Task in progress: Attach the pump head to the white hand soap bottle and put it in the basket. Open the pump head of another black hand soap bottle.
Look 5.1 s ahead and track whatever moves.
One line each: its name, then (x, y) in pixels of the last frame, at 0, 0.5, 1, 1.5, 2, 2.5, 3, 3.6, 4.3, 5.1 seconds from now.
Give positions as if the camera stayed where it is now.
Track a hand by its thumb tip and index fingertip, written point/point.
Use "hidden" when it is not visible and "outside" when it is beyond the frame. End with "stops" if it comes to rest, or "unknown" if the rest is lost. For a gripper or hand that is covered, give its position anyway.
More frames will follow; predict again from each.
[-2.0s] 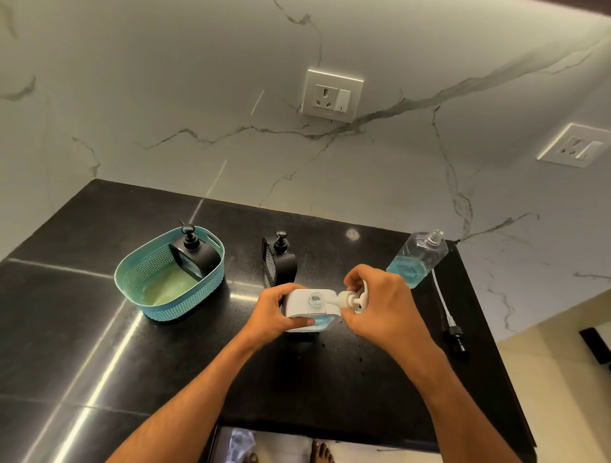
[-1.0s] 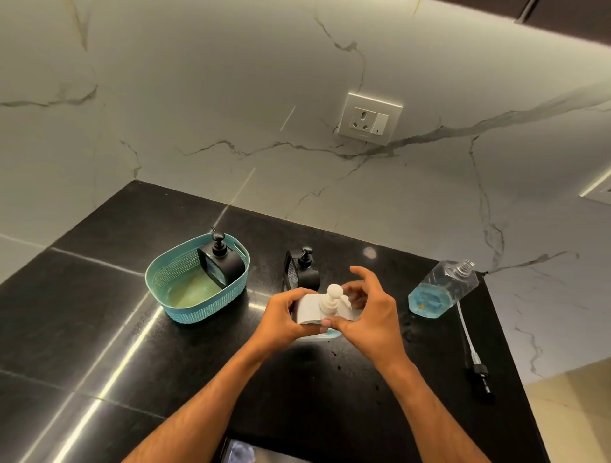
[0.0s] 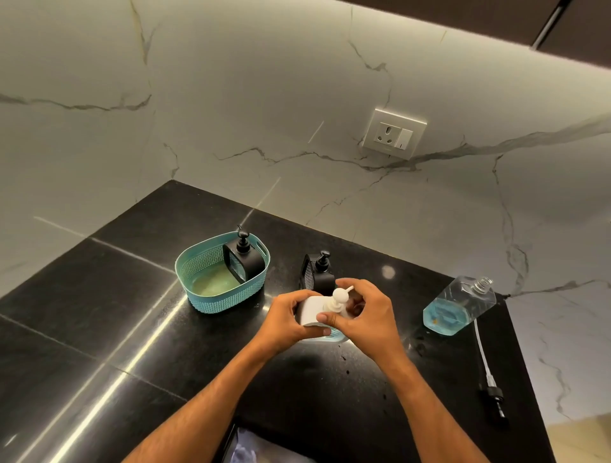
white soap bottle: (321, 317) (316, 315) (296, 305) (255, 275) (225, 253) (225, 262) stops
white pump head: (338, 301) (334, 300) (313, 286) (262, 252) (228, 228) (220, 244) (222, 245) stops
left hand: (330, 329)/(325, 297) (325, 329)/(319, 295) (308, 318)/(302, 286) (251, 284)/(253, 255) (219, 255)/(203, 244) (214, 274)/(219, 257) (225, 280)/(226, 252) (225, 271)/(221, 244) (221, 274)/(218, 253) (260, 280)/(251, 254)
right hand: (318, 315)/(337, 288) (314, 314)/(331, 295) (292, 300)/(313, 289) (272, 285)/(273, 256) (222, 265)/(239, 246) (215, 275)/(232, 272) (218, 283)/(234, 263) (225, 279)/(232, 258) (226, 276)/(234, 259) (274, 276)/(283, 263)

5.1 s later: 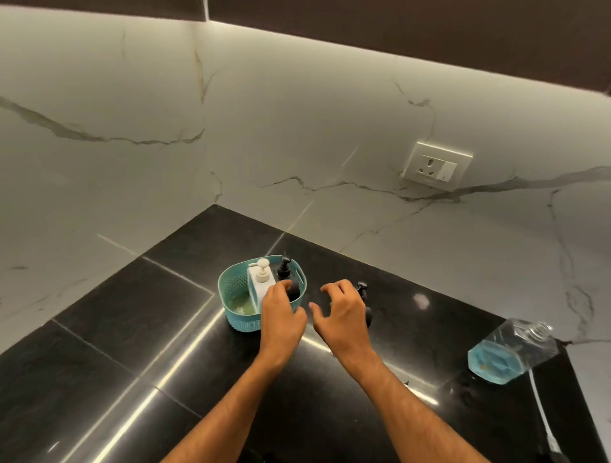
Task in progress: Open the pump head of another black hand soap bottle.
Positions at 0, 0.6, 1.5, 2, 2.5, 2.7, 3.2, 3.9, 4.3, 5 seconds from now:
black soap bottle: (367, 314) (367, 314) (363, 323) (367, 338) (380, 348) (381, 347) (376, 344) (378, 347) (383, 348) (379, 343)
black pump head: (362, 289) (362, 289) (371, 301) (386, 317) (399, 325) (402, 327) (398, 323) (398, 328) (409, 329) (457, 340)
left hand: (297, 309)/(290, 283) (344, 315)/(337, 276) (365, 329)/(365, 293) (383, 345)/(369, 317) (399, 357)/(381, 326) (401, 358)/(386, 326) (392, 352)/(380, 323) (392, 356)/(384, 326) (400, 364)/(390, 323) (387, 357)/(380, 322)
right hand: (312, 306)/(321, 294) (360, 315)/(380, 302) (375, 327)/(379, 306) (365, 327)/(392, 322) (376, 330)/(398, 322) (390, 342)/(394, 323) (379, 335)/(397, 295) (380, 335)/(389, 318) (399, 340)/(399, 324) (444, 343)/(454, 333)

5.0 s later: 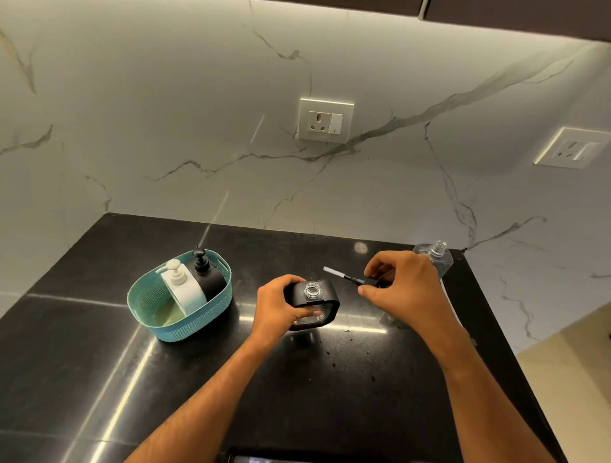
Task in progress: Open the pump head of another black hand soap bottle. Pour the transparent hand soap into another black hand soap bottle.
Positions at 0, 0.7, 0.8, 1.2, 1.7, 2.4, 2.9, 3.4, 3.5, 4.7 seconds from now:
black soap bottle: (312, 305) (328, 321) (328, 322) (326, 322) (326, 323) (331, 314) (360, 284) (373, 268) (374, 267) (353, 266)
black pump head: (368, 282) (377, 338) (375, 341) (372, 345) (372, 345) (374, 354) stops
transparent soap bottle: (434, 259) (434, 259) (434, 259) (434, 259) (434, 259) (434, 259) (434, 259) (431, 267) (432, 267) (416, 256)
left hand: (319, 315)/(307, 286) (331, 332)/(324, 304) (330, 333)/(324, 305) (330, 333)/(322, 305) (327, 335)/(319, 308) (335, 327)/(325, 302) (363, 293)/(352, 272) (379, 276)/(365, 257) (380, 275)/(365, 256) (368, 275)/(349, 257)
right hand: (358, 288)/(365, 276) (370, 349)/(382, 346) (368, 352)/(381, 348) (363, 355)/(376, 346) (359, 352)/(375, 341) (371, 336)/(389, 326) (420, 297)/(452, 278) (416, 285)/(431, 258) (416, 284)/(430, 260) (411, 275)/(426, 253)

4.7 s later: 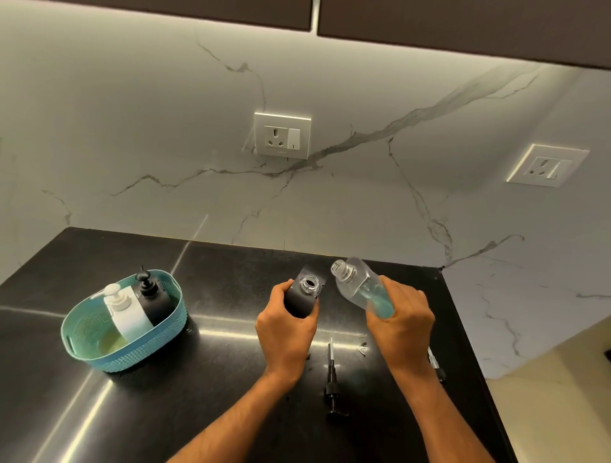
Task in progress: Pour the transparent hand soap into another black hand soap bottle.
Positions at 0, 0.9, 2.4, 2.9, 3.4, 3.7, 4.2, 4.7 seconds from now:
transparent soap bottle: (364, 286) (371, 298) (375, 295) stops
left hand: (319, 303)/(298, 284) (313, 310)/(294, 286) (313, 312)/(295, 288) (315, 312)/(296, 288) (317, 313)/(297, 288) stops
right hand: (366, 303)/(382, 279) (365, 314)/(369, 283) (365, 315)/(370, 283) (366, 315)/(371, 283) stops

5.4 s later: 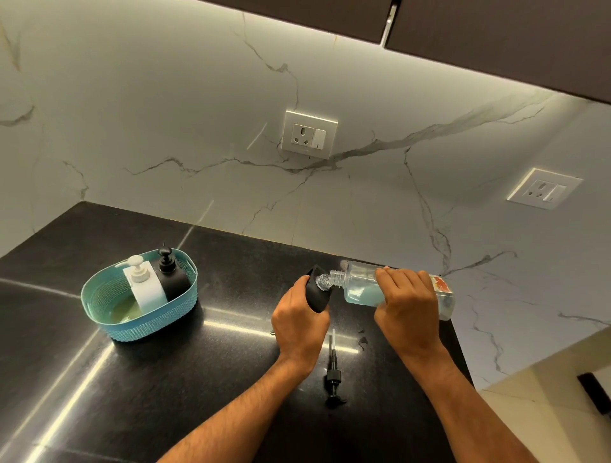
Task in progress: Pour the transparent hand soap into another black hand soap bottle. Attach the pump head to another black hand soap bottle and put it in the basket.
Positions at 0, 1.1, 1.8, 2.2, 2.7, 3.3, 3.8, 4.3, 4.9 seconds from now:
black soap bottle: (317, 290) (323, 279) (323, 292) (323, 288) (323, 290) (317, 297) (298, 331) (284, 354) (280, 350)
black pump head: (333, 374) (333, 374) (333, 374) (333, 374) (333, 374) (333, 374) (333, 374) (329, 374) (340, 350)
transparent soap bottle: (390, 288) (374, 287) (392, 287) (384, 283) stops
left hand: (328, 304)/(313, 279) (335, 289)/(320, 267) (326, 300)/(321, 275) (325, 295)/(321, 272) (325, 297)/(322, 273) (318, 304)/(315, 279) (300, 341)/(297, 312) (286, 366)/(283, 334) (280, 364)/(279, 333)
right hand: (377, 306)/(383, 278) (370, 310)/(382, 283) (387, 302)/(394, 279) (381, 295)/(387, 272) (382, 296)/(386, 272) (390, 312)/(411, 288) (347, 364)/(365, 333) (318, 393)/(333, 363) (337, 364)/(343, 346)

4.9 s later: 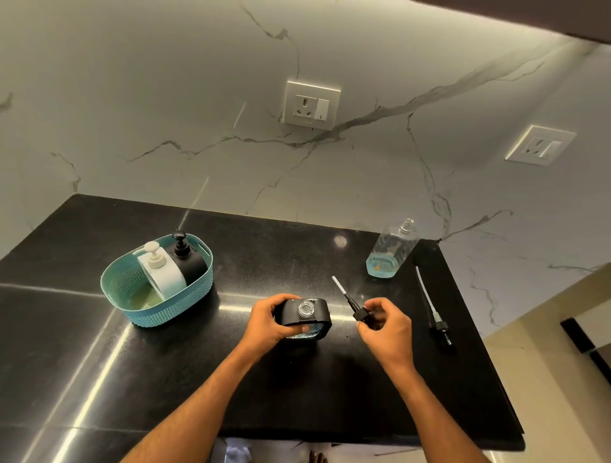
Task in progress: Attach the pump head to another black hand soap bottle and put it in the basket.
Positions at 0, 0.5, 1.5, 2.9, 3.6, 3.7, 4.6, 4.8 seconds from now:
black soap bottle: (305, 319) (305, 317) (298, 317) (295, 314) (298, 296) (298, 294) stops
black pump head: (361, 313) (349, 303) (309, 297) (307, 300) (309, 277) (308, 273) (313, 268) (312, 269)
left hand: (306, 331)/(301, 303) (309, 329)/(303, 301) (307, 327)/(299, 302) (307, 325)/(300, 301) (306, 305)/(299, 280) (305, 301)/(299, 276) (308, 297)/(302, 270) (307, 297)/(301, 271)
right hand: (359, 326)/(364, 309) (342, 315)/(343, 300) (300, 307)/(305, 300) (298, 317)/(308, 285) (306, 296)/(310, 275) (304, 291)/(315, 274) (296, 287)/(316, 265) (304, 288)/(313, 263)

